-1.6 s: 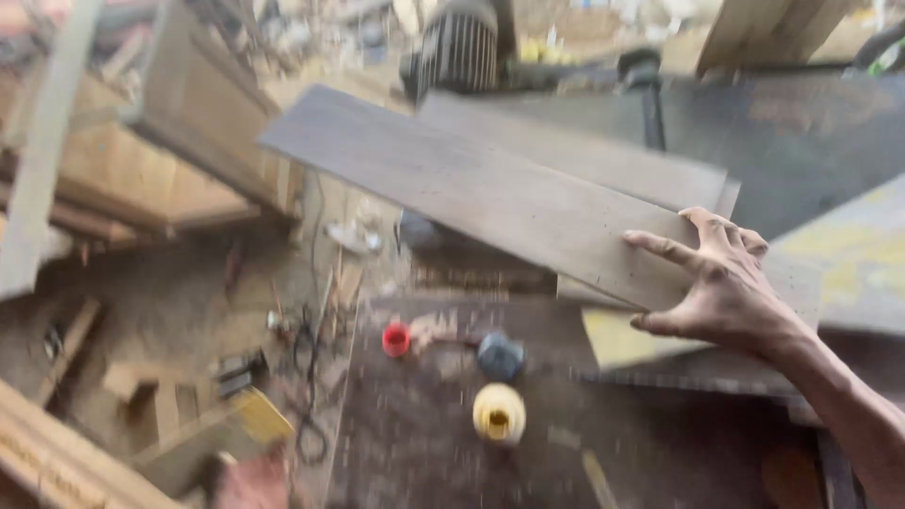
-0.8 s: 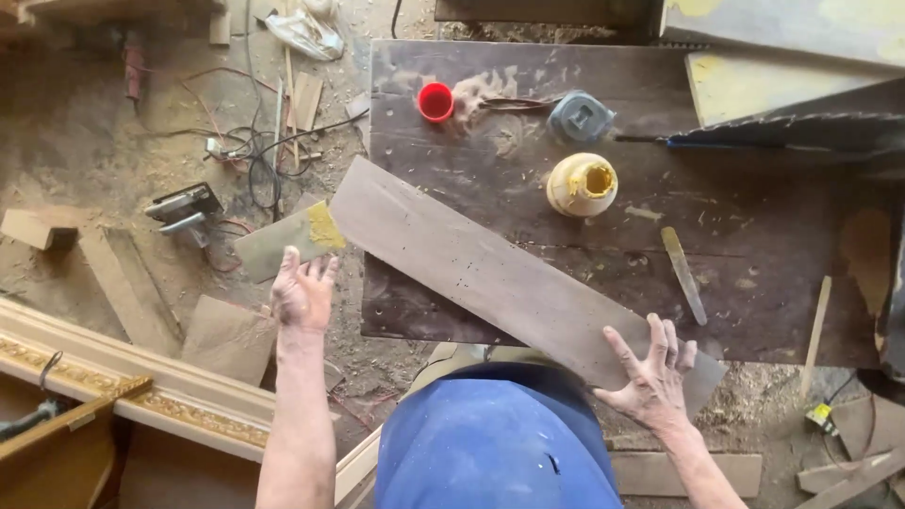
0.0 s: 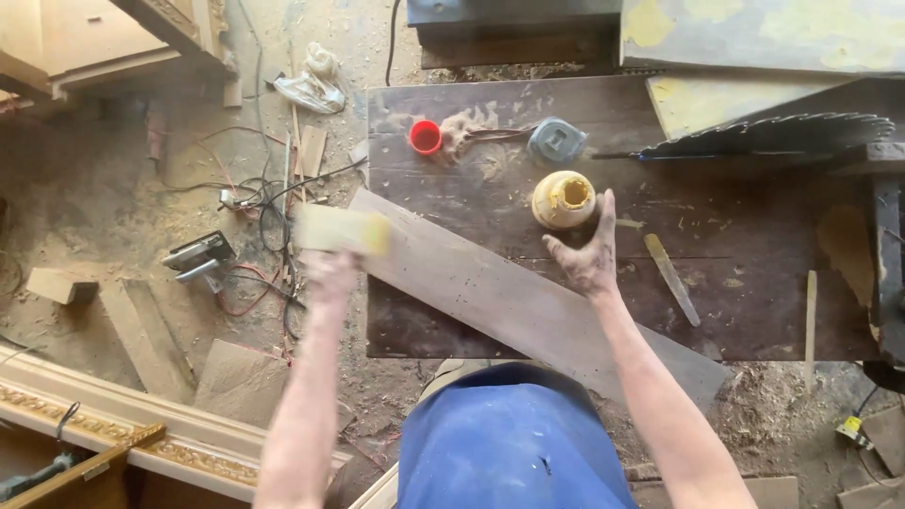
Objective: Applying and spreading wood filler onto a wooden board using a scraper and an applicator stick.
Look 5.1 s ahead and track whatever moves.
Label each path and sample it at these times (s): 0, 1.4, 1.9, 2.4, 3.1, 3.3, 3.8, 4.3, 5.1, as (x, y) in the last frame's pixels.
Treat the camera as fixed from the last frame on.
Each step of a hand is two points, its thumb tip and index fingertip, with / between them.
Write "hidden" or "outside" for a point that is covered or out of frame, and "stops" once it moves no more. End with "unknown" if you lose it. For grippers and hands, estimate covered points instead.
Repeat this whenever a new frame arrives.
pale yellow flat scraper: (344, 230) (464, 227) stops
wood filler bottle: (563, 201) (563, 201) (555, 199) (566, 190) (572, 193) (559, 206) (577, 270) (564, 302) (524, 309)
flat applicator stick: (672, 280) (541, 281) (543, 197) (531, 189) (518, 208) (497, 225) (508, 277) (481, 310) (433, 315)
left hand: (325, 248)/(328, 250) (544, 285)/(561, 268) (549, 184)/(551, 185) (535, 160)/(537, 170) (510, 189)/(510, 199) (507, 225)/(506, 228) (501, 278)/(497, 274) (450, 322)/(446, 320) (411, 340)/(428, 323)
right hand: (545, 241)/(612, 190) (555, 279)/(549, 275) (528, 220)/(583, 179) (528, 217)/(598, 166) (548, 209)/(593, 167) (546, 217)/(572, 182) (569, 289)/(593, 248) (561, 325)/(575, 281) (508, 335)/(538, 282)

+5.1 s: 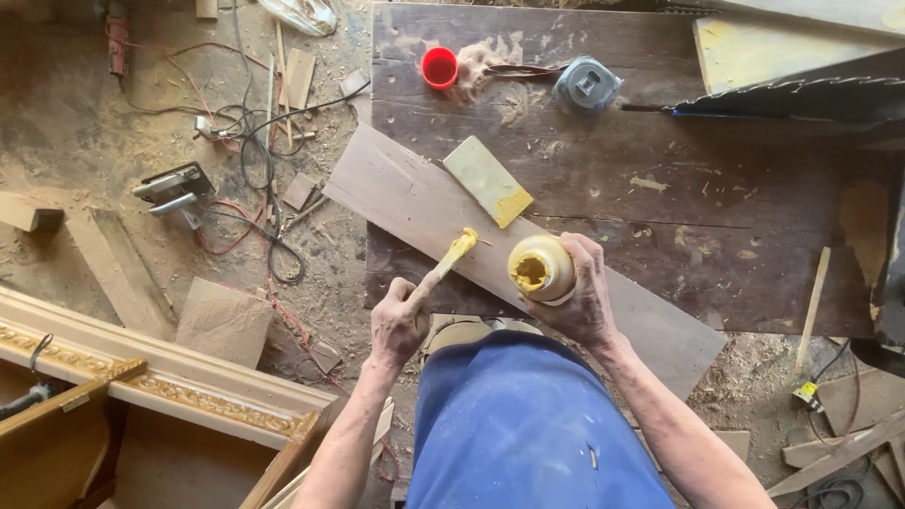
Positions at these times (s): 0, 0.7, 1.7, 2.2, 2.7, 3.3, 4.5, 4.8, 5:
long wooden board: (512, 262) (512, 262) (512, 262) (512, 262) (512, 262) (520, 275) (494, 256) stops
pale yellow flat scraper: (488, 181) (488, 181) (488, 181) (488, 181) (488, 181) (389, 191) (442, 208) (377, 169) (399, 188)
wood filler bottle: (542, 269) (499, 254) (650, 205) stops
flat applicator stick: (441, 269) (450, 267) (385, 243) (667, 205) (671, 197) stops
left hand: (420, 294)/(438, 277) (445, 291)/(446, 263) (370, 273)/(385, 249) (649, 205)/(642, 213) (482, 188)/(455, 155) (388, 191)/(384, 184) (434, 219)/(437, 205) (389, 170)/(393, 167) (406, 179)/(401, 170)
right hand: (522, 294)/(561, 241) (495, 276)/(502, 231) (628, 248)/(697, 220) (599, 287)/(639, 252) (609, 335)/(644, 303) (591, 369)/(634, 284) (563, 353)/(593, 291) (562, 353)/(591, 293) (565, 360)/(590, 292)

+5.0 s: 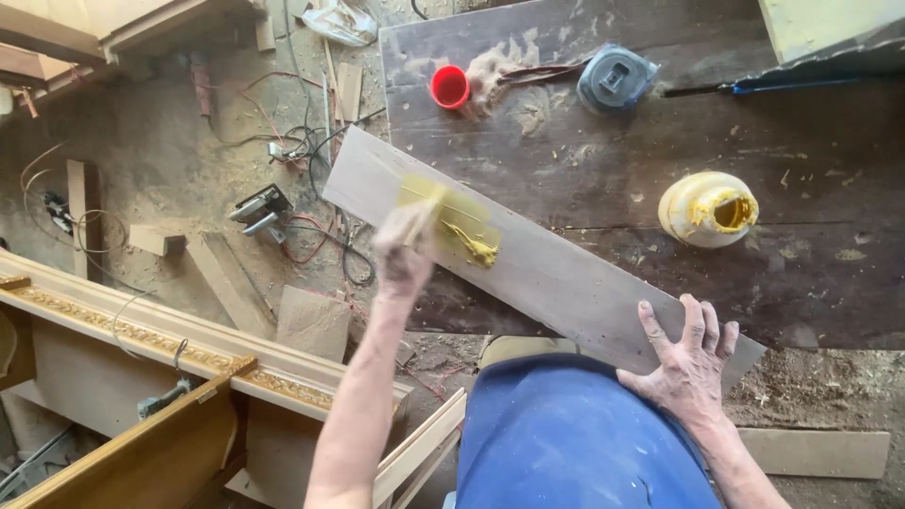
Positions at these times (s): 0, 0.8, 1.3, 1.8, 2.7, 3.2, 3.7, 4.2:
long wooden board: (534, 269) (532, 267) (533, 265) (540, 269) (547, 272) (543, 274) (550, 272) (522, 247)
pale yellow flat scraper: (423, 216) (384, 174) (380, 191) (393, 235) (498, 299) (483, 278) (601, 336) (584, 290)
left hand: (425, 211)/(421, 200) (399, 181)/(389, 163) (389, 191)/(386, 183) (410, 254)/(398, 229) (480, 304)/(493, 284) (485, 287)/(487, 272) (588, 342)/(599, 316) (575, 311)/(588, 287)
right hand: (619, 380)/(643, 307) (620, 382)/(642, 306) (622, 381)/(642, 304) (623, 377)/(647, 302) (617, 365)/(649, 304) (616, 368)/(650, 304) (638, 379)/(683, 309) (604, 378)/(643, 304)

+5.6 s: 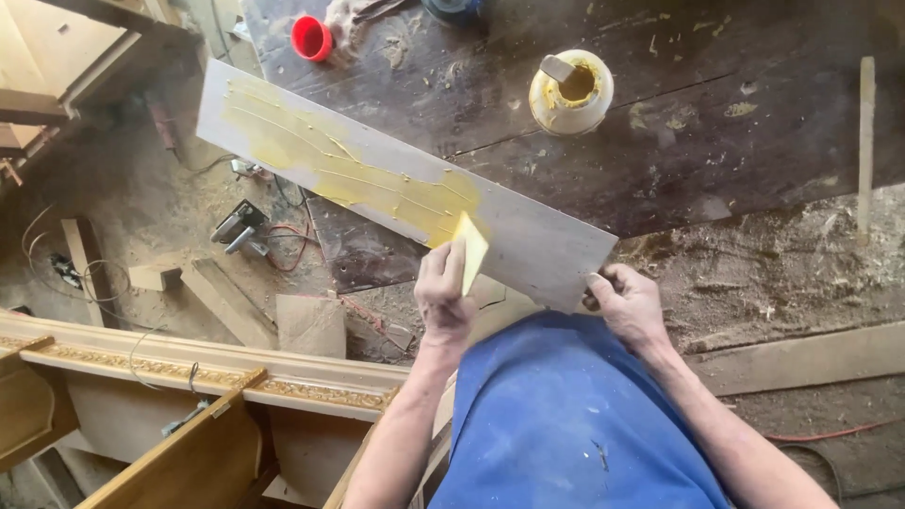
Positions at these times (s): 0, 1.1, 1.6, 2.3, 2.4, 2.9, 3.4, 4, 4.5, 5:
long wooden board: (403, 187) (397, 187) (338, 163) (329, 158) (331, 160) (332, 158) (333, 161) stops
pale yellow flat scraper: (470, 250) (525, 280) (519, 276) (492, 297) (500, 283) (493, 296) (503, 255) (452, 296) stops
left hand: (488, 276)/(473, 251) (513, 297)/(517, 268) (517, 287)/(512, 261) (484, 299)/(492, 285) (492, 288)/(500, 275) (489, 285)/(498, 275) (478, 256)/(505, 248) (445, 292)/(461, 283) (448, 296)/(455, 284) (455, 307)/(453, 290)
right hand: (590, 274)/(591, 275) (579, 275)/(577, 280) (581, 239)/(567, 232) (534, 212)/(532, 211) stops

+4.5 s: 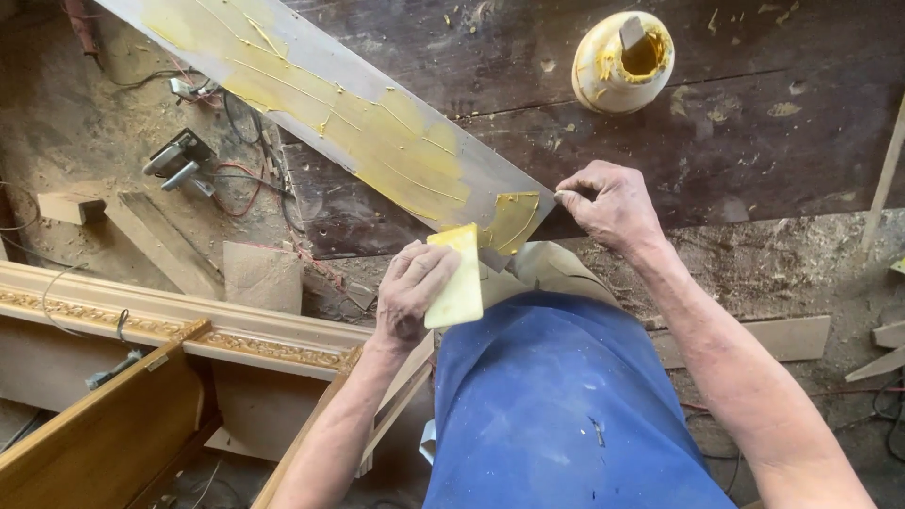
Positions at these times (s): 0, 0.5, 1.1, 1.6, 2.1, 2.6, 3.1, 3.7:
long wooden board: (332, 113) (334, 114) (313, 114) (311, 109) (327, 116) (318, 115) (303, 100) (305, 98)
pale yellow flat scraper: (454, 276) (455, 278) (483, 215) (503, 211) (336, 148) (278, 173) (381, 207) (310, 159)
left hand: (456, 280)/(465, 267) (461, 291)/(459, 272) (491, 224)/(480, 213) (477, 209)/(486, 190) (377, 171)/(370, 157) (327, 173)/(318, 165) (371, 209)/(370, 192) (324, 172)/(305, 176)

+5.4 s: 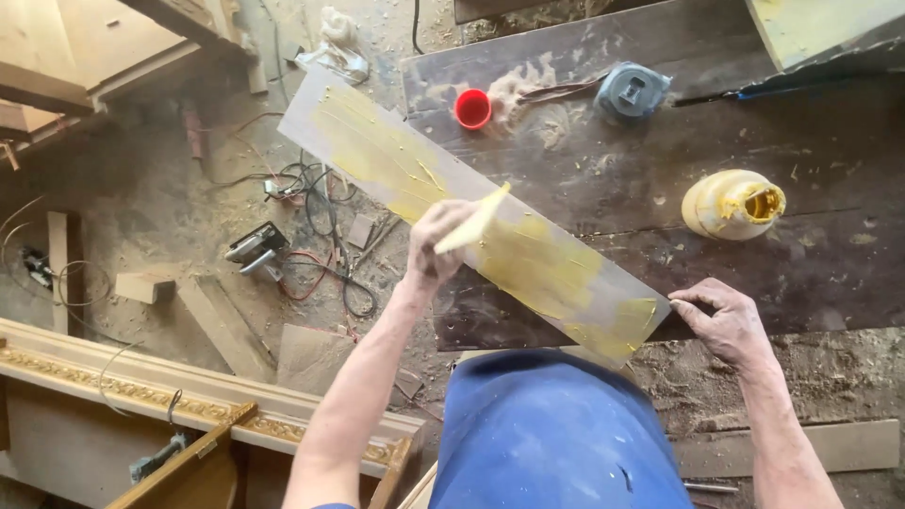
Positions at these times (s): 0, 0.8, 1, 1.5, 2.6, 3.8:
long wooden board: (467, 222) (449, 213) (443, 211) (465, 217) (470, 223) (457, 237)
pale yellow flat scraper: (475, 219) (477, 230) (478, 227) (532, 245) (481, 228) (421, 183)
left hand: (474, 225)/(478, 207) (466, 220)/(486, 215) (465, 220)/(488, 212) (505, 243)/(513, 233) (480, 236)/(491, 219) (405, 173)/(430, 172)

